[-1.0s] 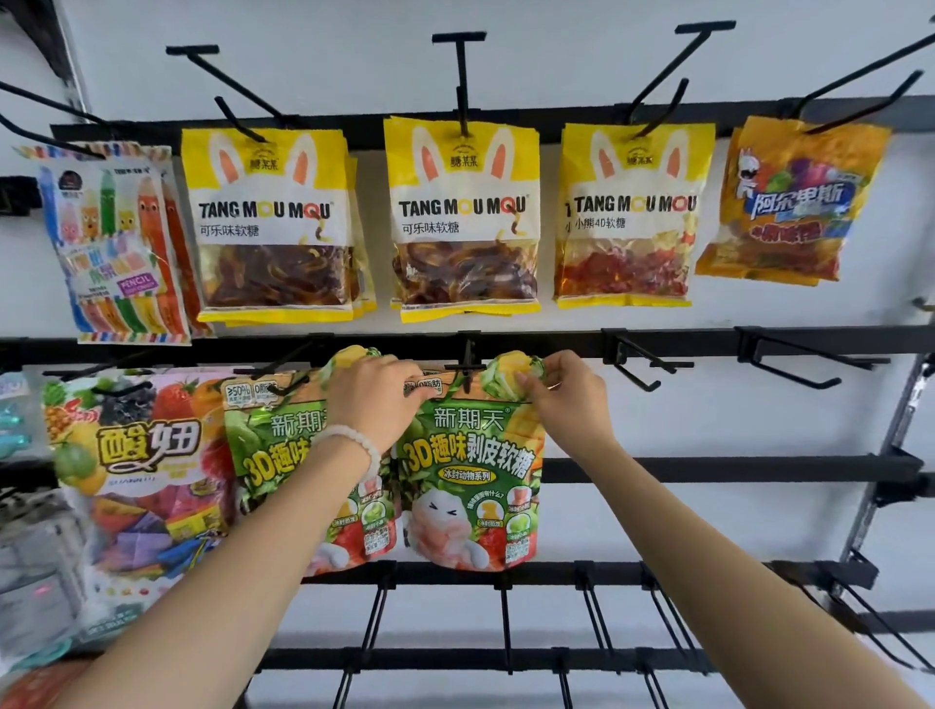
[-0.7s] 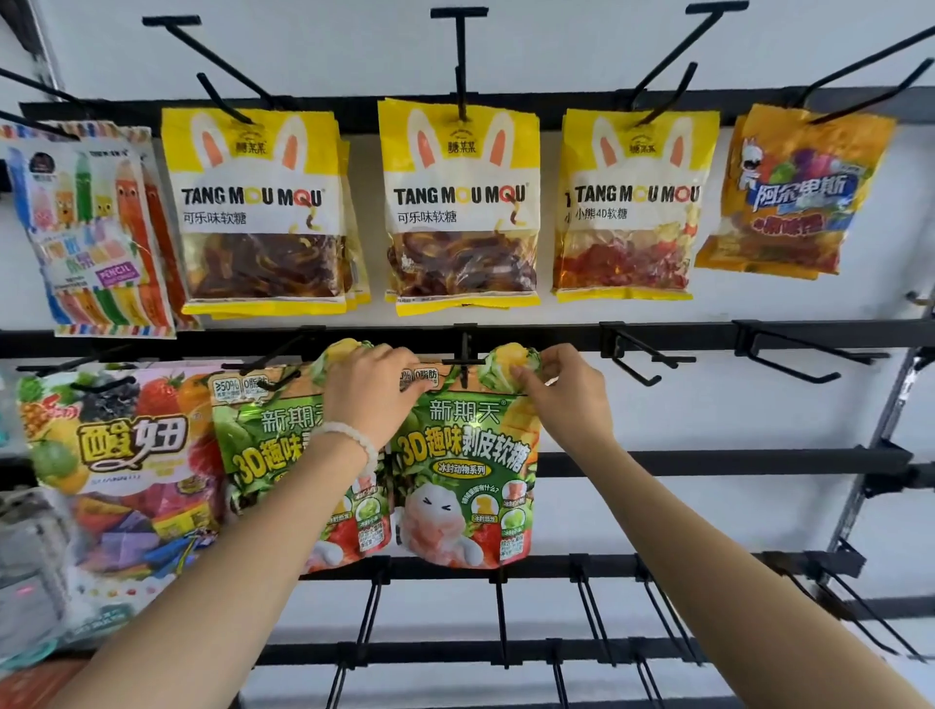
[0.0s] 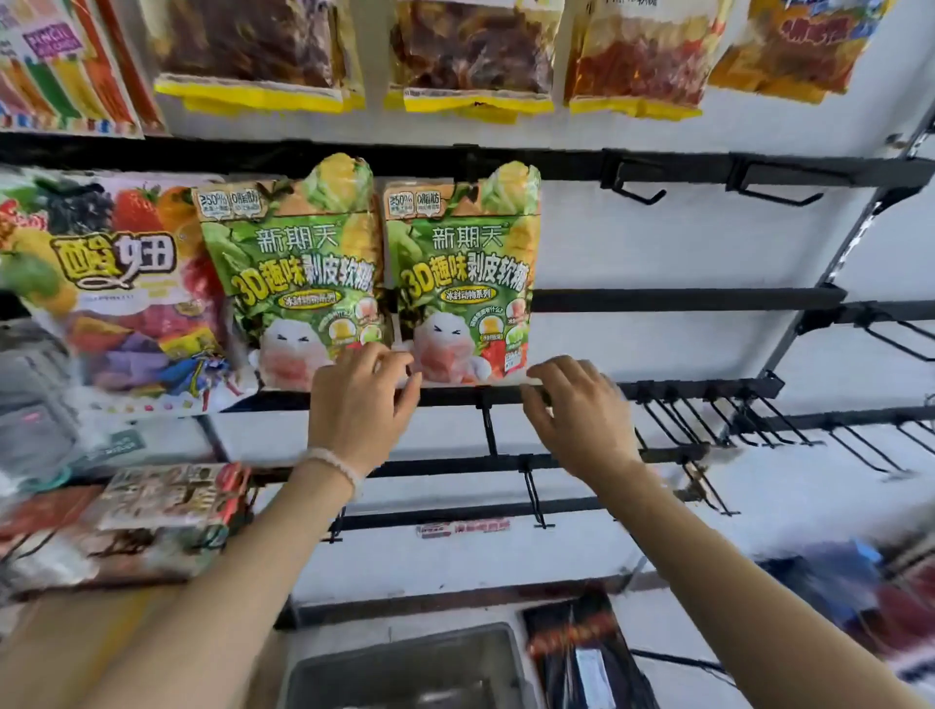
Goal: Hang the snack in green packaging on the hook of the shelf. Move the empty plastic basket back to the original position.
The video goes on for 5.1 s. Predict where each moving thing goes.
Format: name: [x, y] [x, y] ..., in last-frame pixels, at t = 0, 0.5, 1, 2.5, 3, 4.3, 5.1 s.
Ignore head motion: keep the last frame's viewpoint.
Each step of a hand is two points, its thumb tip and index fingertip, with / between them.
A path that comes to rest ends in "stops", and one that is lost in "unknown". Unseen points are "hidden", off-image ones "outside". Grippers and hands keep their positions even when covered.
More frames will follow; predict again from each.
translucent gray plastic basket: [409, 678] [409, 678] [409, 678] outside outside hidden hidden
left hand: [413, 374]/[402, 370] [373, 644]/[363, 630] outside outside outside unknown
right hand: [528, 386]/[533, 383] [501, 626]/[505, 610] outside outside outside unknown

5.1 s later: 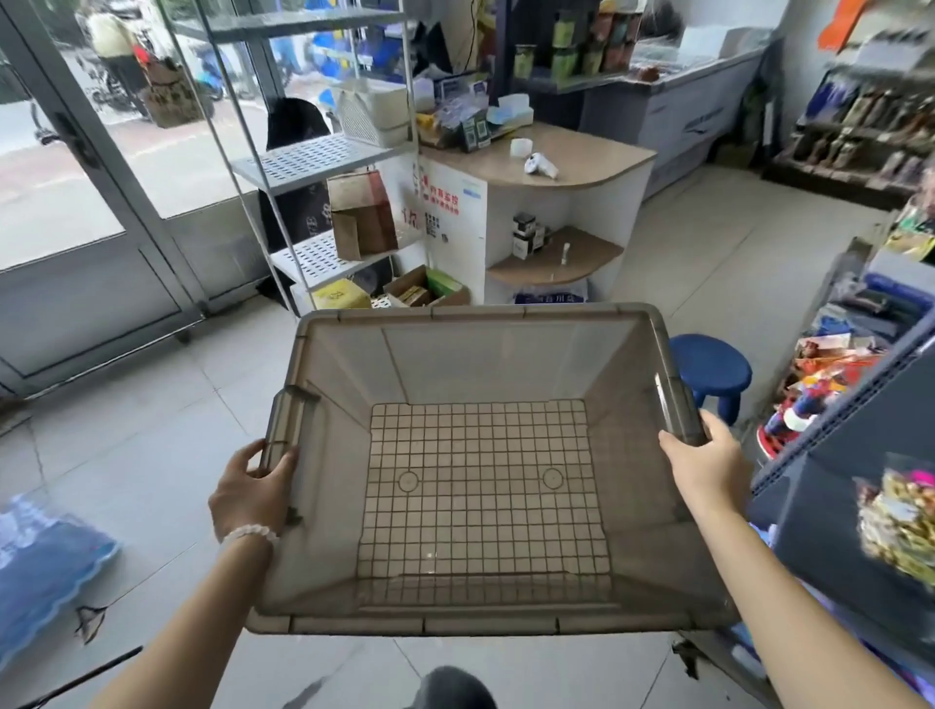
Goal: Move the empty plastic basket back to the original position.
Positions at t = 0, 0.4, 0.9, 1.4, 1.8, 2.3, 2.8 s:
translucent gray plastic basket: [481, 472] [518, 378] [520, 304] [483, 293] [463, 317] [441, 357] [431, 354]
left hand: [291, 445]/[268, 439] [375, 360]/[355, 359] [404, 305]/[387, 307] [398, 311]/[379, 322] [396, 353]/[382, 363] [386, 391]/[373, 401] [379, 385]/[366, 393]
right hand: [666, 431]/[682, 415] [654, 341]/[665, 335] [621, 264]/[635, 255] [540, 256]/[547, 250] [505, 281]/[511, 275] [479, 325]/[483, 318] [470, 324]/[475, 317]

